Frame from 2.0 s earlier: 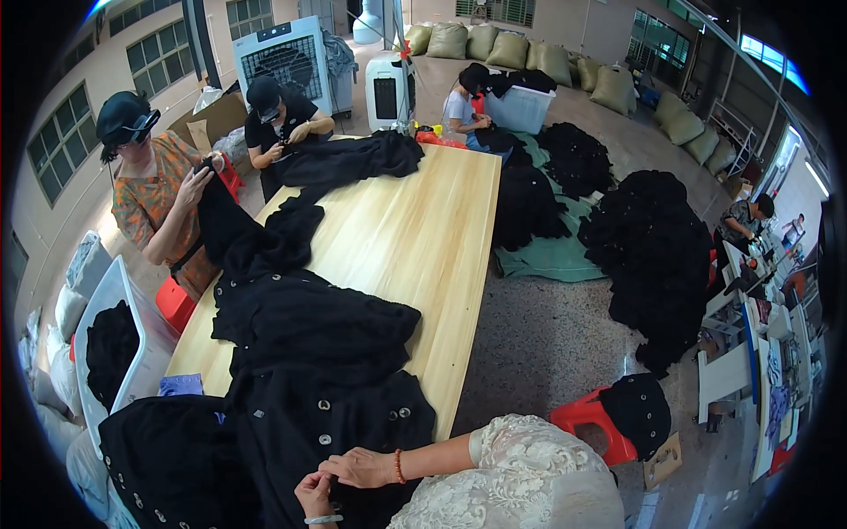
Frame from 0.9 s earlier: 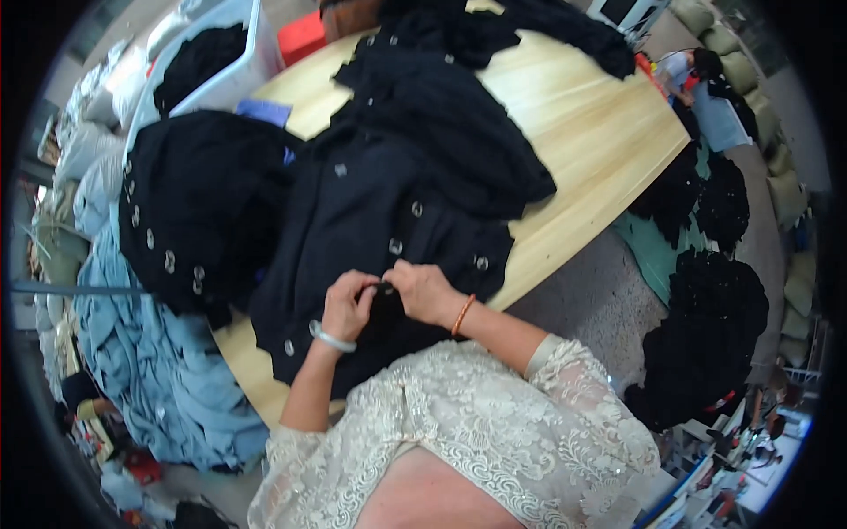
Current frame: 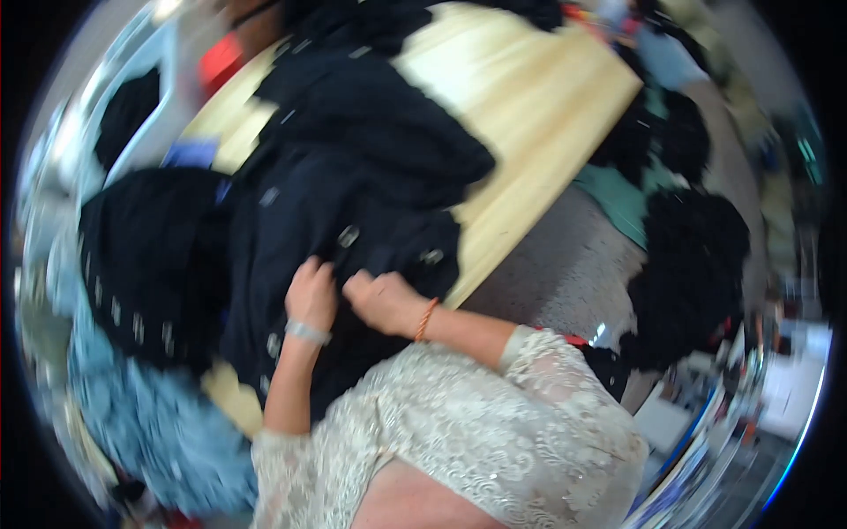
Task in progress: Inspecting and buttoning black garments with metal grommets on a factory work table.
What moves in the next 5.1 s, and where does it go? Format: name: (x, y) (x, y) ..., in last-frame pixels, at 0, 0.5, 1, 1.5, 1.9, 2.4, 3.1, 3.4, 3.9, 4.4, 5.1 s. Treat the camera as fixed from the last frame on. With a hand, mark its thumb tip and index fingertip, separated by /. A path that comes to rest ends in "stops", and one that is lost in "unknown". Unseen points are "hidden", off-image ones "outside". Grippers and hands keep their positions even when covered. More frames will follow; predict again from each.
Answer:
black buttoned cardigan with small tag: (324, 258) (323, 239) (316, 247) (323, 262) (323, 266) (328, 269) (307, 269) (303, 273) (312, 269) (319, 271) (341, 274)
left hand: (329, 280)/(330, 269) (332, 279)/(331, 280) (339, 300)/(346, 293) (348, 309)/(352, 299) (344, 311)/(350, 302) (325, 294)/(317, 292) (384, 268)/(376, 260) (385, 261)/(381, 262) (375, 282)/(377, 270) (366, 284)/(365, 277) (448, 368)/(476, 339)
right hand: (363, 300)/(360, 292) (348, 295)/(350, 287) (364, 309)/(359, 299) (373, 305)/(360, 293) (374, 301)/(362, 299) (380, 294)/(381, 284) (390, 285)/(387, 279) (392, 276)/(386, 263) (395, 278)/(383, 266) (387, 288)/(386, 286) (393, 300)/(353, 272)

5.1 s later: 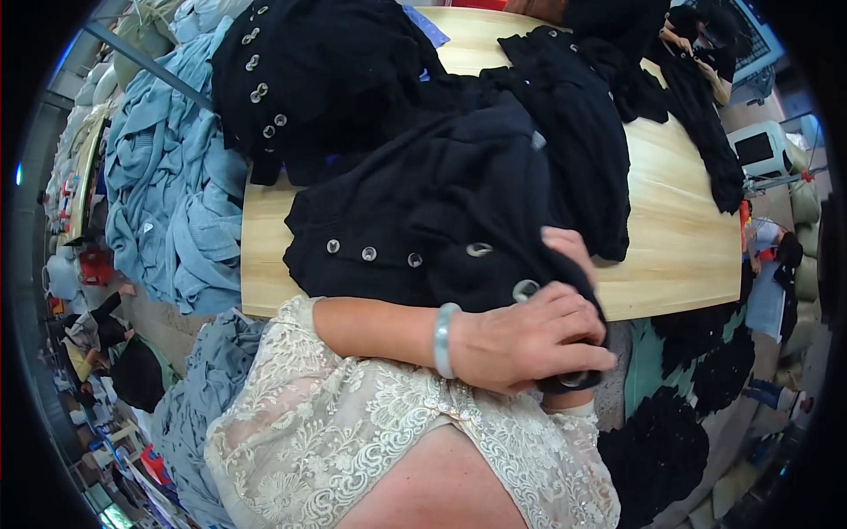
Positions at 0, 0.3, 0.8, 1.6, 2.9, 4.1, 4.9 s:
black buttoned cardigan with small tag: (503, 225) (621, 363) (487, 178) (329, 81) stops
black buttoned cardigan: (357, 238) (357, 238) (357, 238) (418, 218) (414, 213) (400, 195) (366, 183)
left hand: (542, 360)/(604, 352) (556, 351)/(616, 271) (495, 92)/(495, 97) (356, 271)/(360, 244) (321, 241)/(315, 214) (375, 218)/(370, 202) (421, 191)/(418, 179)
right hand: (548, 279)/(544, 234) (620, 332)/(621, 292) (573, 217)/(575, 196) (491, 278)/(489, 238) (509, 236)/(523, 219) (405, 186)/(417, 177) (419, 179)/(423, 180)

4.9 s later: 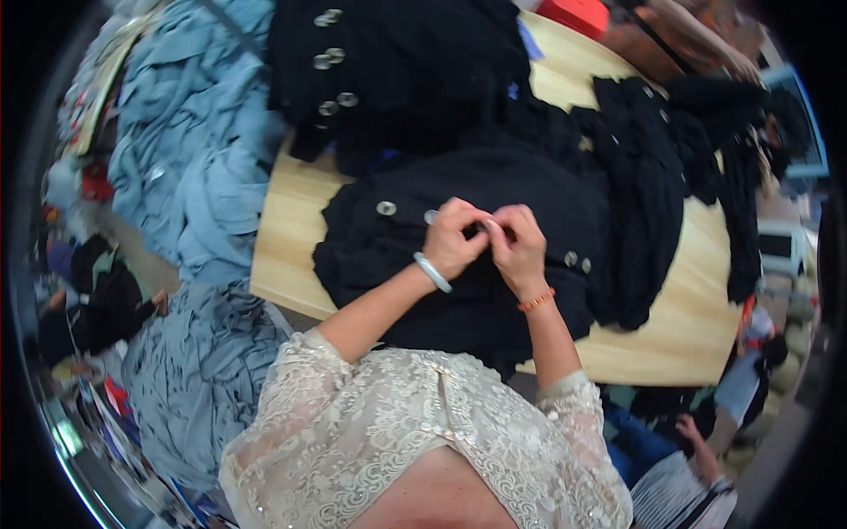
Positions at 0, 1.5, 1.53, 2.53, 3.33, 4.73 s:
black buttoned cardigan: (463, 245) (506, 250) (507, 250) (510, 260) (505, 261) (506, 249)
left hand: (488, 231)/(488, 217) (458, 220)/(455, 212) (460, 222)/(456, 213) (477, 235)/(475, 223) (468, 232)/(475, 231) (457, 240)/(453, 241)
right hand: (492, 221)/(496, 222) (463, 211)/(474, 207) (463, 211)/(474, 207) (480, 210)/(483, 214) (490, 215)/(495, 221) (470, 242)/(473, 239)

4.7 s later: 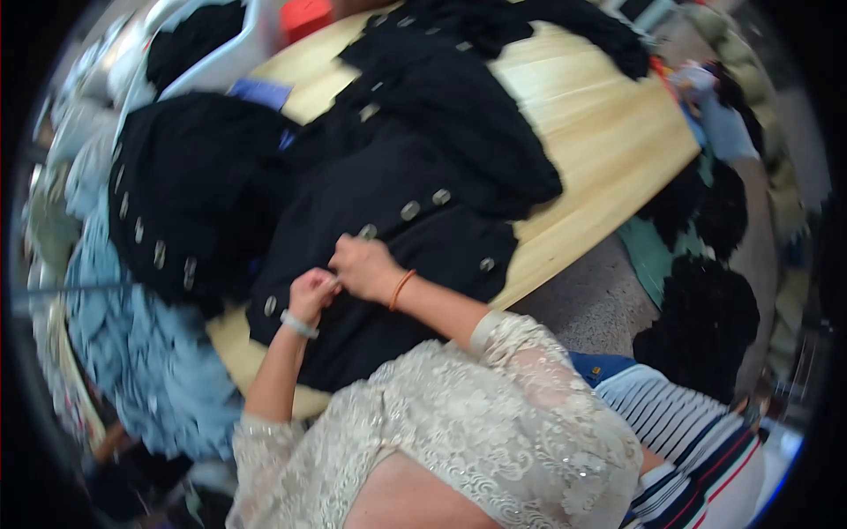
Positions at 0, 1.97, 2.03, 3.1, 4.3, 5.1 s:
black buttoned cardigan: (373, 251) (326, 294) (326, 292) (371, 262) (327, 294) (340, 279)
left hand: (335, 280)/(333, 283) (307, 322)/(303, 323) (303, 322)/(299, 323) (276, 306)/(271, 303) (310, 322)/(309, 311) (333, 324)/(324, 305)
right hand: (340, 275)/(340, 270) (316, 321)/(311, 317) (316, 323)/(313, 318) (311, 333)/(306, 323) (322, 314)/(310, 306) (339, 312)/(332, 307)

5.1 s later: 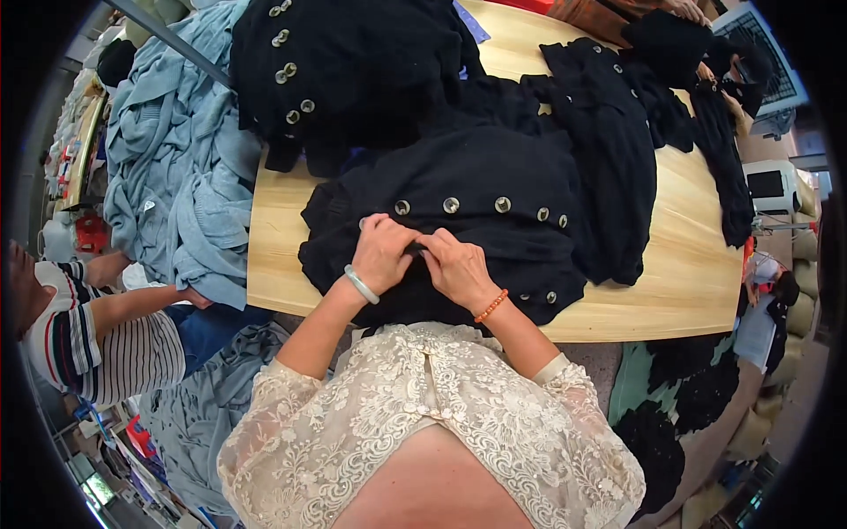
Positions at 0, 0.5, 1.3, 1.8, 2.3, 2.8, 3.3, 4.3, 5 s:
black buttoned cardigan: (450, 222) (448, 228) (451, 219) (453, 227) (430, 234) (435, 235) (434, 237) (455, 223) (461, 224)
left hand: (410, 255)/(418, 234) (397, 247)/(391, 233) (396, 215)/(407, 201) (404, 218)/(405, 216) (411, 217)/(410, 214) (424, 218)/(422, 215) (416, 236)/(426, 226) (439, 261)/(449, 237) (443, 217)/(446, 198)
right hand: (428, 250)/(425, 240) (421, 235)/(425, 231) (417, 257)/(413, 236) outside (415, 252)/(416, 242) (432, 233)/(429, 218) (430, 239)/(426, 224) (460, 254)/(461, 243) (459, 253)/(463, 242)

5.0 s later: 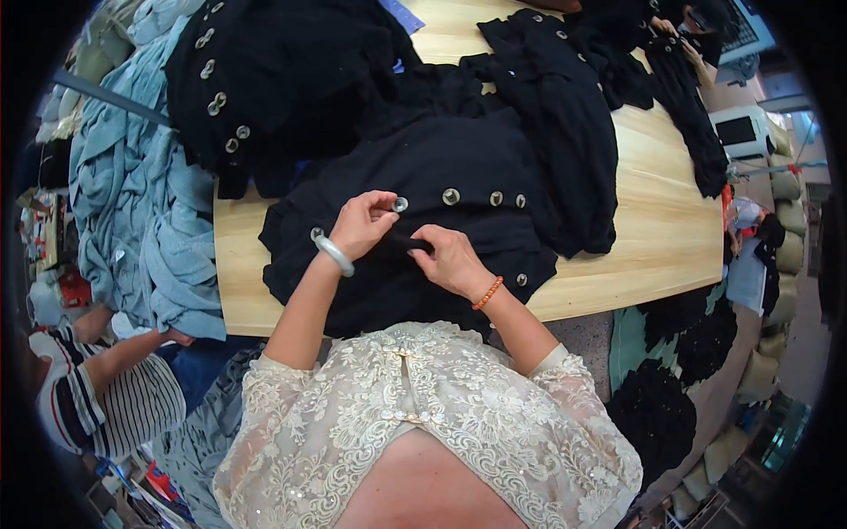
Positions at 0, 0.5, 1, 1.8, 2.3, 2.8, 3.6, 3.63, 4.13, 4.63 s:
black buttoned cardigan: (413, 222) (421, 223) (398, 241) (422, 222) (411, 223) (426, 210) (432, 225) (433, 226) (418, 220) (421, 222)
left hand: (393, 218)/(395, 198) (402, 224)/(404, 218) (406, 231)/(415, 223) (442, 210)/(445, 199) (453, 215)/(450, 217) (435, 228)/(444, 219) (403, 225)/(407, 217) (411, 224)/(418, 218) (449, 234)/(447, 227) (447, 230)/(447, 227)
right hand: (415, 252)/(417, 241) (409, 246)/(415, 220) (435, 233)/(422, 223) (449, 237)/(451, 231) (456, 236)/(462, 216) (453, 236)/(452, 219) (461, 261)/(460, 254) (459, 262)/(458, 256) (453, 256)/(453, 245) (450, 257)/(454, 246)

